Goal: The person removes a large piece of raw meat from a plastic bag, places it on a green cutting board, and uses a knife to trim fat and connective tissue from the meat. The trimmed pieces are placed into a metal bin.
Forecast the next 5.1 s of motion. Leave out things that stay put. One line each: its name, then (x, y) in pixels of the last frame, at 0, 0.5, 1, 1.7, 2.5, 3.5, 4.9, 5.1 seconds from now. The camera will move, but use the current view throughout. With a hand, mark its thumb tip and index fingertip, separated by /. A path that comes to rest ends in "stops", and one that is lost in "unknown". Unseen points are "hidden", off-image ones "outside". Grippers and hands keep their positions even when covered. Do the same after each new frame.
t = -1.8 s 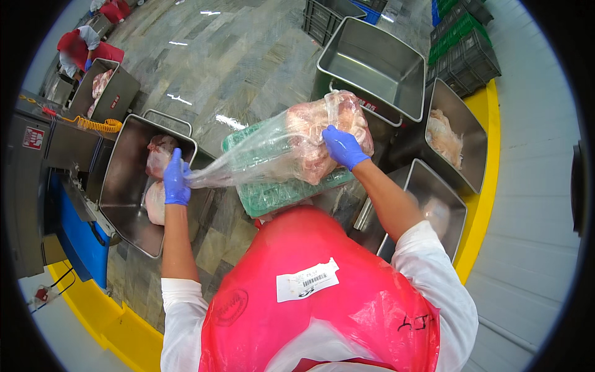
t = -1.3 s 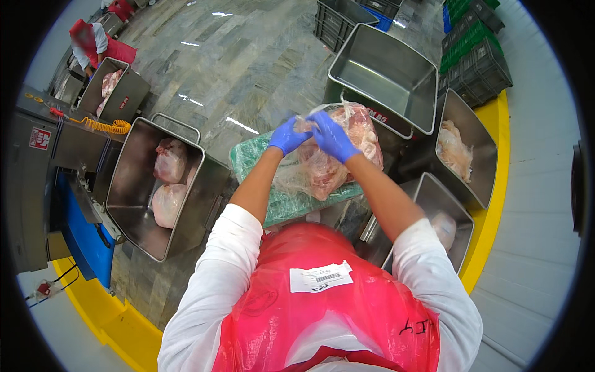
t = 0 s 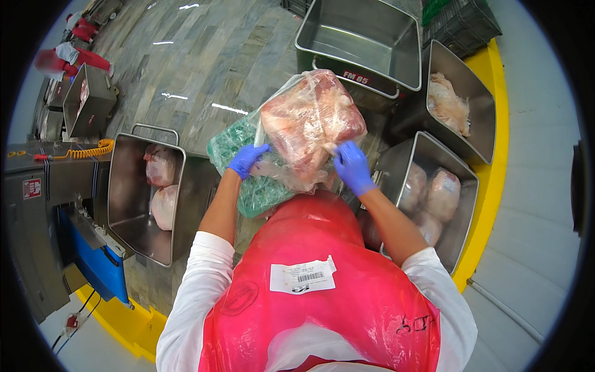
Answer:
large piece of raw meat: (311, 126) (309, 123) (312, 128) (251, 174) (285, 156) (292, 154) (257, 146) (241, 147)
clear plastic bag: (299, 141) (303, 144) (302, 138) (237, 170) (266, 171) (268, 170) (222, 151) (174, 193)
left hand: (266, 145)/(269, 151) (251, 140)/(254, 140) (258, 125)/(259, 132) (209, 132)/(205, 146) (244, 164)/(249, 166) (255, 166)/(255, 167) (191, 148)/(196, 150) (105, 223)/(108, 218)
right hand: (338, 159)/(340, 152) (360, 125)/(363, 125) (354, 107)/(343, 112) (278, 155)/(267, 160) (293, 153)/(293, 137) (288, 154)/(298, 131) (279, 139)/(279, 123) (268, 165)/(271, 133)

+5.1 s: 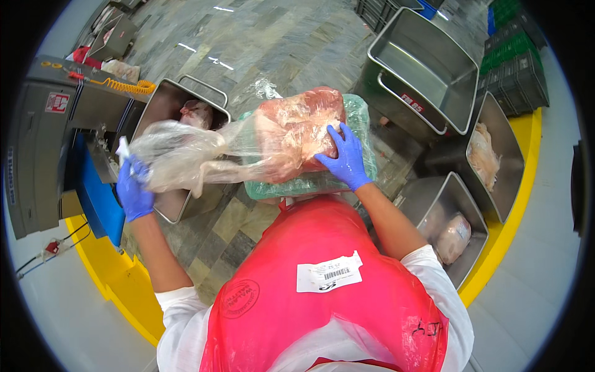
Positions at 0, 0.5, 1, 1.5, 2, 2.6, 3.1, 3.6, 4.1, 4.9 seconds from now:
large piece of raw meat: (299, 130) (294, 136) (289, 135) (292, 134) (296, 139) (301, 143) (309, 142) (304, 144) stops
clear plastic bag: (218, 151) (209, 177) (214, 155) (246, 153) (279, 151) (291, 155) (297, 155) (292, 161) stops
left hand: (133, 156)/(138, 152) (133, 197)/(136, 185) (155, 191)/(158, 186) (206, 169)/(207, 161) (264, 153)/(268, 152) (264, 160)/(266, 156) (267, 158)/(267, 153) (263, 166)/(264, 162) (269, 164)/(269, 157) (265, 168)/(263, 161)
right hand: (319, 156)/(331, 127) (287, 163)/(287, 150) (289, 52)/(289, 52) (293, 149)/(293, 139) (313, 170)/(312, 167) (333, 133)/(339, 124) (412, 107)/(417, 112) (346, 144)/(350, 146) (306, 160)/(306, 150) (326, 145)/(325, 146)

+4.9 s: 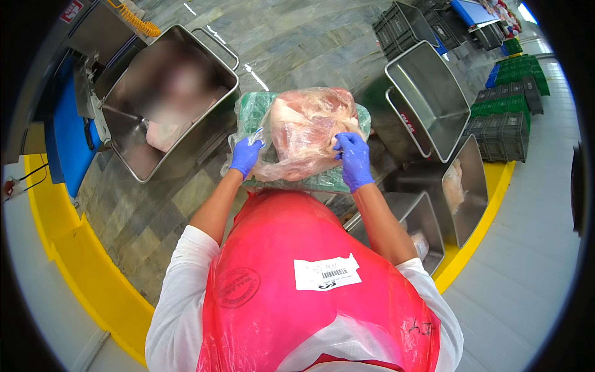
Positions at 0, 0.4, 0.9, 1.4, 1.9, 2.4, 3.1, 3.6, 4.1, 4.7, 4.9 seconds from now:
large piece of raw meat: (313, 130) (314, 130) (314, 134) (320, 134) (322, 137) (326, 137) (325, 136) (327, 136) (324, 137) (323, 136) (317, 135)
clear plastic bag: (293, 144) (293, 143) (293, 137) (292, 122) (291, 124) (296, 123) (295, 122) (295, 127) (292, 130) (299, 139) (290, 141)
left hand: (262, 142)/(260, 135) (262, 142)/(262, 135) (276, 125)/(278, 119) (347, 139)/(335, 131) (343, 139)/(333, 132) (341, 134)/(334, 128) (343, 134)/(332, 128) (342, 129)/(328, 125) (343, 126)/(328, 123) (289, 110)/(273, 111) (265, 115)/(253, 121)
right hand: (341, 135)/(339, 136) (344, 132)/(345, 134) (332, 160)/(336, 162) (327, 165)/(327, 164) (327, 200)/(329, 200) (323, 174)/(331, 170) (319, 171)/(322, 172) (314, 184)/(312, 185) (324, 227)/(324, 230) (317, 167)/(319, 168) (321, 166)/(320, 166)

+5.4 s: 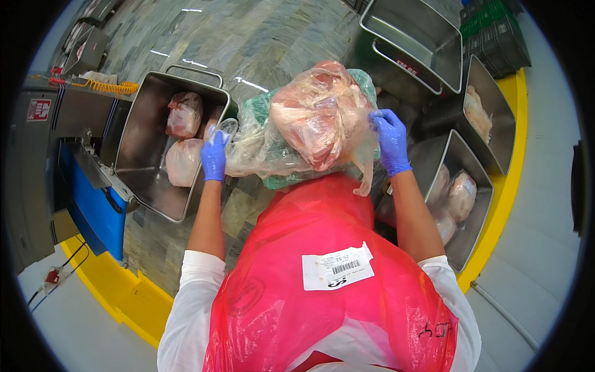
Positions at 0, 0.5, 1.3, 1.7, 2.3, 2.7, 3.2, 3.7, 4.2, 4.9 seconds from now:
clear plastic bag: (293, 138) (298, 137) (292, 143) (300, 132) (315, 130) (315, 127) (316, 127) (310, 112) (312, 122) (312, 125)
left hand: (220, 133)/(221, 135) (240, 136)/(239, 140) (178, 172)/(179, 169) (236, 139)/(232, 135) (273, 104)/(269, 105) (264, 101)/(255, 109) (248, 113)/(247, 114) (233, 133)/(229, 130) (281, 125)/(279, 123) (262, 127)/(265, 124)
right hand: (373, 118)/(370, 118) (346, 115)/(348, 118) (409, 159)/(412, 167) (350, 117)/(362, 109) (380, 124)/(380, 131) (382, 117)/(389, 121) (373, 90)/(385, 91) (347, 26)/(348, 34) (317, 58)/(323, 59) (365, 110)/(367, 104)

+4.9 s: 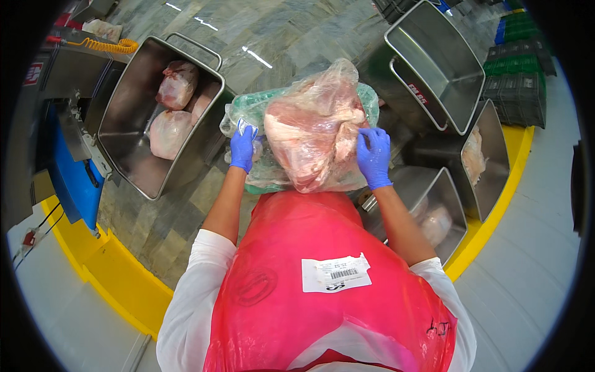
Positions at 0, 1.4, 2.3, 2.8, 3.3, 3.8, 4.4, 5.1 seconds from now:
large piece of raw meat: (314, 138) (314, 138) (314, 138) (314, 138) (314, 138) (315, 133) (322, 131) (221, 174)
clear plastic bag: (299, 138) (274, 150) (282, 144) (288, 143) (299, 139) (306, 136) (315, 135) (228, 172)
left hand: (248, 126)/(252, 122) (243, 163)/(246, 152) (251, 166)/(256, 149) (241, 148)/(240, 142) (253, 143)/(264, 141) (259, 143)/(268, 138) (276, 133)/(287, 125) (171, 182)/(181, 171)
right hand: (359, 137)/(363, 132) (238, 177)/(226, 157) (250, 171)/(252, 171) (254, 186)/(247, 148) (251, 161)/(250, 151) (339, 110)/(361, 99) (350, 106)/(350, 102) (248, 139)/(256, 136)

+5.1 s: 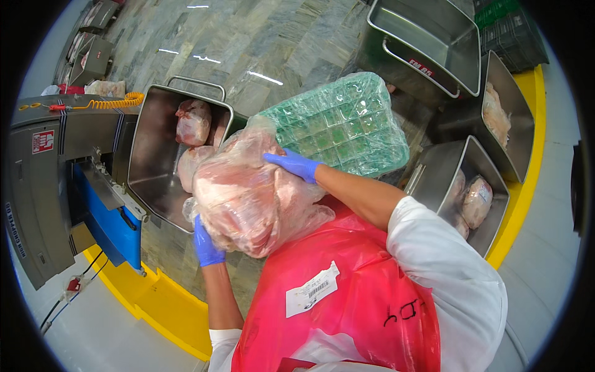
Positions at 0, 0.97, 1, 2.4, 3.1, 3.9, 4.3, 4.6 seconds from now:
large piece of raw meat: (246, 193) (326, 133) (327, 133) (327, 134) (333, 135) (332, 136) (330, 133) (333, 153)
clear plastic bag: (256, 191) (258, 172) (255, 174) (315, 152) (324, 149) (328, 154) (322, 149) (321, 161)
left hand: (203, 211)/(211, 199) (169, 206)/(168, 193) (167, 208)/(167, 194) (288, 149)/(291, 145) (279, 145)/(292, 139) (279, 148)/(291, 142) (280, 142)/(292, 134) (272, 158)/(281, 152)
right hand: (267, 155)/(276, 151) (338, 151)/(337, 109) (333, 157)/(329, 115) (375, 120)/(379, 118) (372, 101)/(368, 108) (377, 109)/(377, 114) (371, 101)/(362, 105) (384, 126)/(366, 134)

